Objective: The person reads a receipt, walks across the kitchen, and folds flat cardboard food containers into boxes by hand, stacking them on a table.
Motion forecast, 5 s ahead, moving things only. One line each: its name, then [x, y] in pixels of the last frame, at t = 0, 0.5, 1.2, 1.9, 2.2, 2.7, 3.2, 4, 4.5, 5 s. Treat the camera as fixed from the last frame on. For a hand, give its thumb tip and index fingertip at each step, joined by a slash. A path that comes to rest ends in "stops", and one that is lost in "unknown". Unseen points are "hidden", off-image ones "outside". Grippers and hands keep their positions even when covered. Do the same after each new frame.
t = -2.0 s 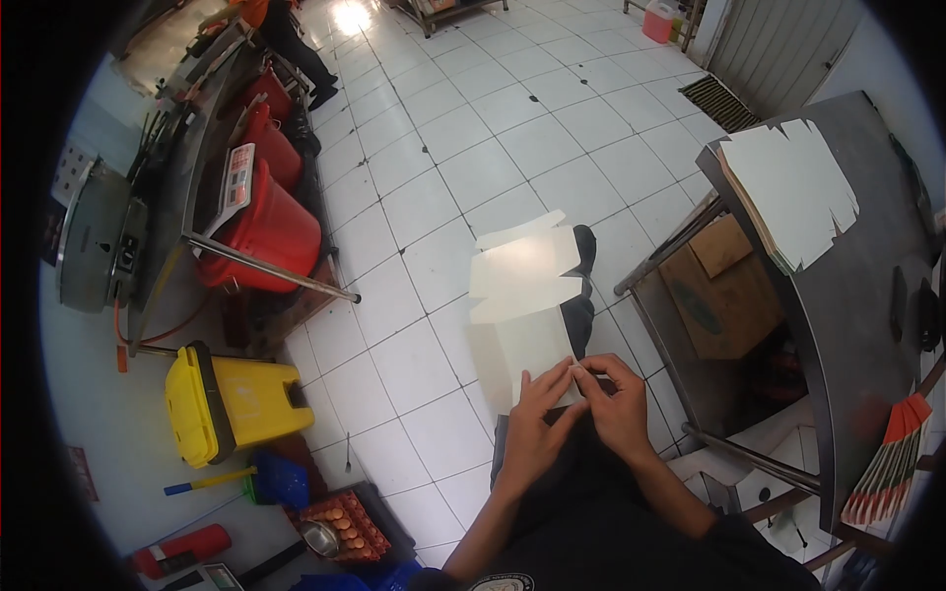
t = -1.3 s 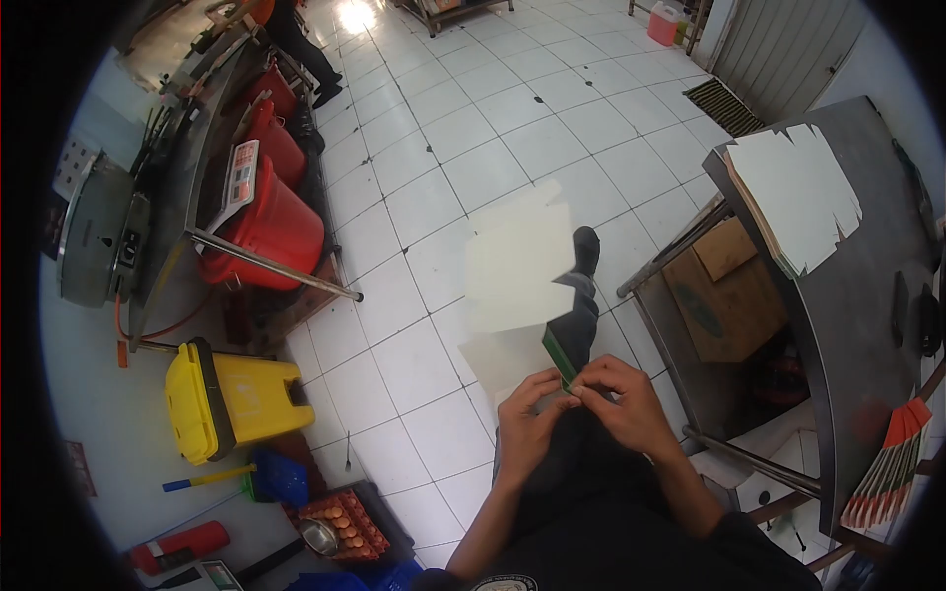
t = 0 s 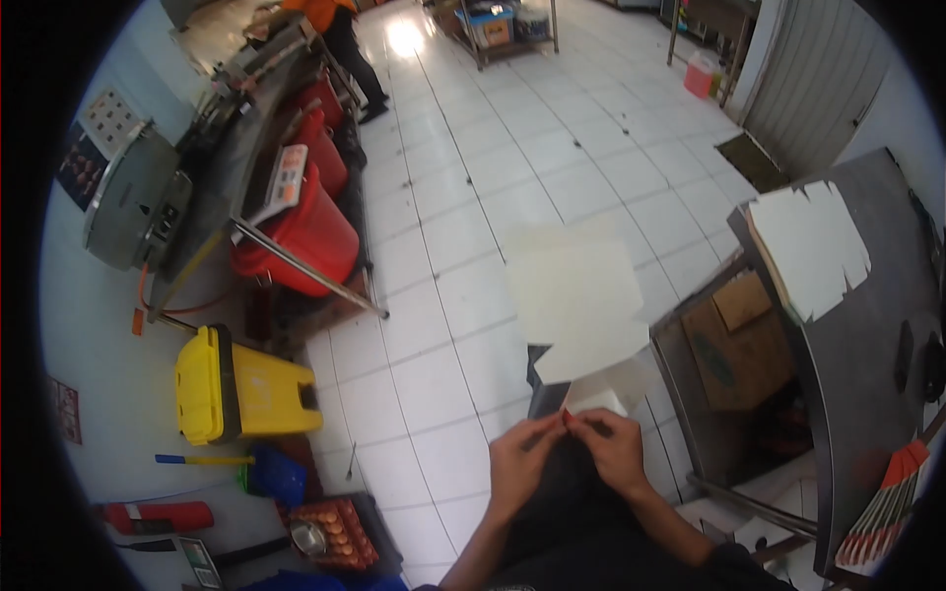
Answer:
printed cardboard food box: [582, 334] [571, 336] [621, 359] [564, 372] [566, 362] [582, 417] [503, 447] [504, 425] [513, 447] [491, 458]
left hand: [557, 430]/[552, 422] [564, 432]/[563, 426] [563, 435]/[555, 441] [550, 442]/[517, 392] [556, 418]/[548, 382] [564, 412]/[558, 404] [543, 428]/[535, 406] [548, 412]/[546, 391] [542, 423]/[538, 401] [541, 432]/[537, 410]
right hand: [575, 423]/[575, 419] [576, 426]/[571, 420] [566, 442]/[565, 439] [608, 405]/[615, 377] [603, 396]/[596, 378] [603, 409]/[609, 381] [573, 428]/[566, 391] [577, 410]/[577, 400] [572, 414]/[576, 403] [564, 438]/[563, 418]

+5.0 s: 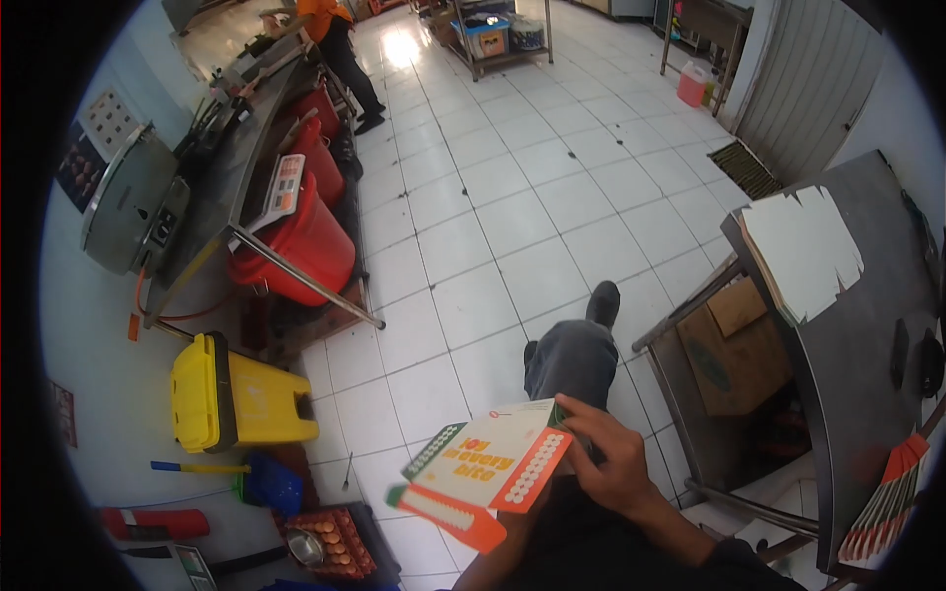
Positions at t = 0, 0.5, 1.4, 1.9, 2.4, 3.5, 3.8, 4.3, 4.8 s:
printed cardboard food box: [492, 462] [573, 415] [628, 402] [625, 405] [638, 405] [578, 417] [568, 411] [561, 401] [561, 411]
left hand: [541, 437]/[537, 415] [609, 447]/[599, 420] [568, 428]/[564, 406] [570, 422]/[567, 414] [575, 427]/[569, 417] [542, 437]/[519, 413] [544, 422]/[518, 386] [558, 392]/[533, 360] [548, 366]/[541, 346]
right hand: [566, 441]/[565, 421] [592, 414]/[596, 402] [586, 423]/[587, 400] [591, 412]/[589, 403] [594, 432]/[600, 418] [625, 394]/[636, 364] [602, 383]/[608, 354] [589, 384]/[610, 349] [584, 382]/[598, 335]

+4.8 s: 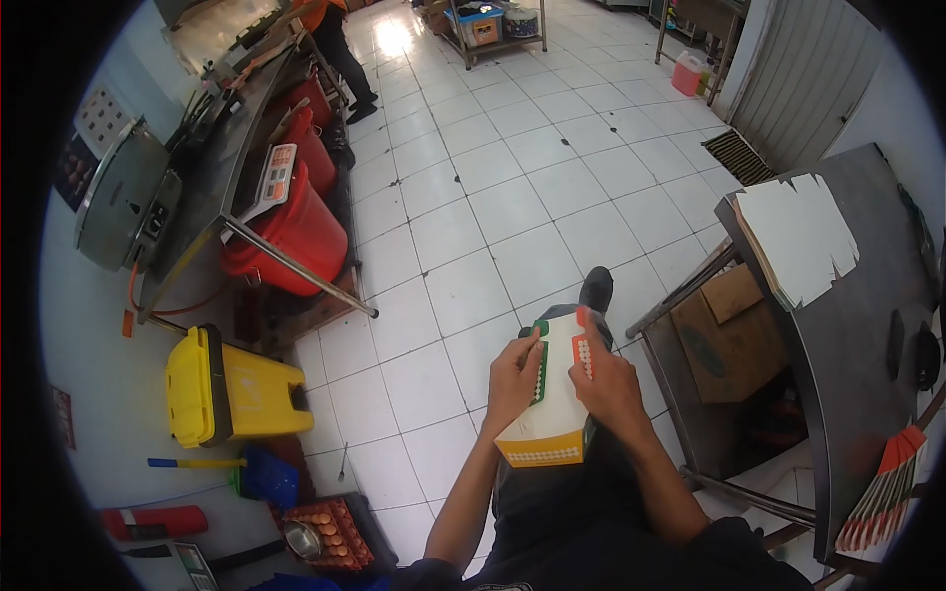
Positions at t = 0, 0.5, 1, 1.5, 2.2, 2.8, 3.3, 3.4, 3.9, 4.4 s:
printed cardboard food box: [554, 396] [572, 412] [580, 430] [564, 434] [551, 416] [548, 423] [542, 422] [543, 425] [546, 426] [543, 415]
left hand: [541, 350]/[534, 330] [544, 357]/[542, 347] [562, 388]/[552, 358] [547, 387]/[539, 376] [559, 409]/[560, 408] [557, 412]/[553, 404] [553, 408]/[549, 393] [554, 409]/[551, 394] [559, 414]/[555, 401] [552, 402]/[542, 387]
right hand: [578, 366]/[591, 319] [590, 359]/[596, 331] [588, 378]/[604, 334] [571, 404]/[575, 353] [574, 407]/[575, 394] [570, 399]/[569, 391] [572, 425]/[569, 404] [575, 425]/[570, 405] [586, 422]/[583, 405] [574, 414]/[569, 396]

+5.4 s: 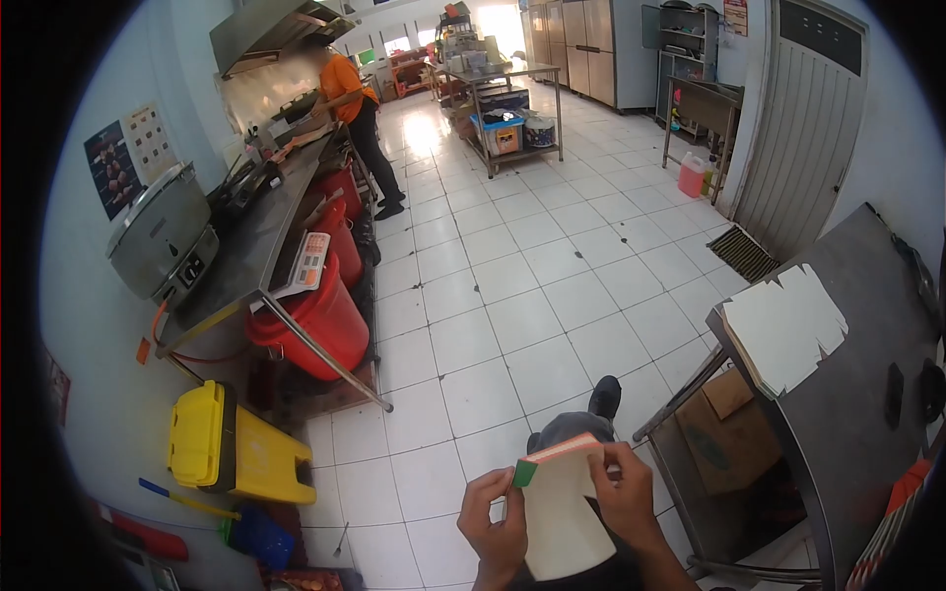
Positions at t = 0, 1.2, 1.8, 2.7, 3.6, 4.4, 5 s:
printed cardboard food box: [562, 505] [566, 502] [579, 488] [579, 495] [561, 540] [646, 568] [888, 476]
left hand: [517, 484]/[509, 475] [537, 483]/[531, 475] [553, 485]/[546, 476] [558, 487]/[547, 488] [543, 477]/[548, 475] [614, 572]/[612, 557] [614, 516]/[613, 498]
right hand: [594, 459]/[603, 450] [553, 482]/[547, 476] [554, 481]/[557, 467] [557, 488]/[554, 474] [578, 485]/[577, 504] [674, 512]/[641, 555] [866, 495]/[883, 502]

